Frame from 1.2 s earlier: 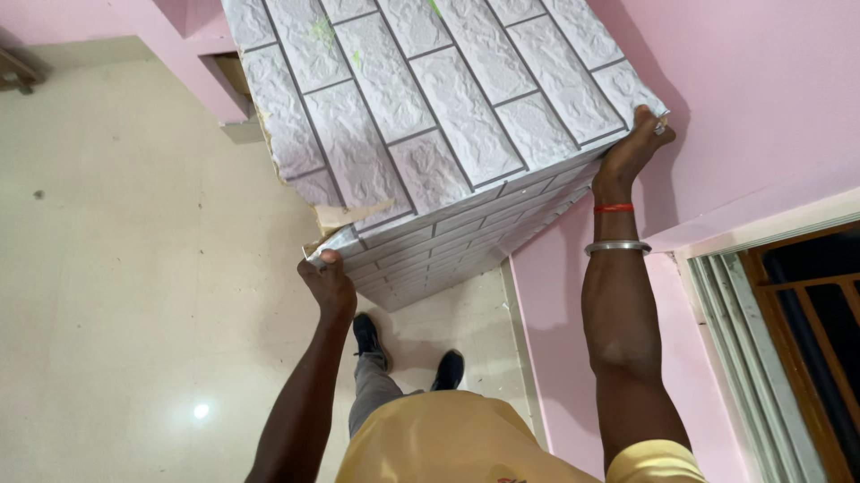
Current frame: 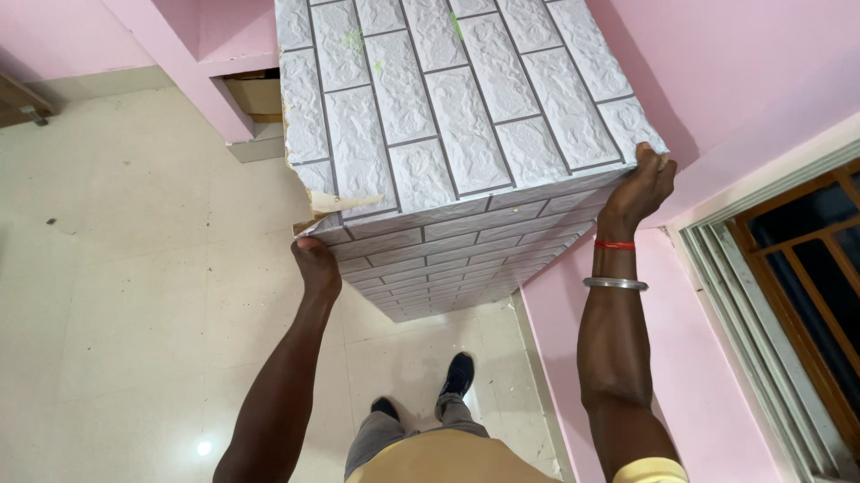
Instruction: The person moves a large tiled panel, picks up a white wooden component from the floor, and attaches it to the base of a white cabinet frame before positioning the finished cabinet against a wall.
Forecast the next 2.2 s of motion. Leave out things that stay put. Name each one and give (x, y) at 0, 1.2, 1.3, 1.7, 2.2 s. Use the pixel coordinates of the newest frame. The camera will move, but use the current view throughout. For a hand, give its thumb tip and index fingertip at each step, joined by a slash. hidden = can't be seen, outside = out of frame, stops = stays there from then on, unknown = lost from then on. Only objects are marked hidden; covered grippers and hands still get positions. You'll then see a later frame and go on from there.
tall cabinet with white brick-pattern covering: (450, 141) (465, 142) (456, 135) (479, 152) (439, 160)
left hand: (306, 237)/(319, 255) (339, 253)/(352, 247) (338, 255)/(346, 255) (364, 253)/(343, 248) (347, 310)/(349, 309)
right hand: (652, 156)/(641, 154) (685, 167)/(705, 161) (686, 157)/(696, 148) (655, 226)/(661, 219) (680, 216)/(711, 193)

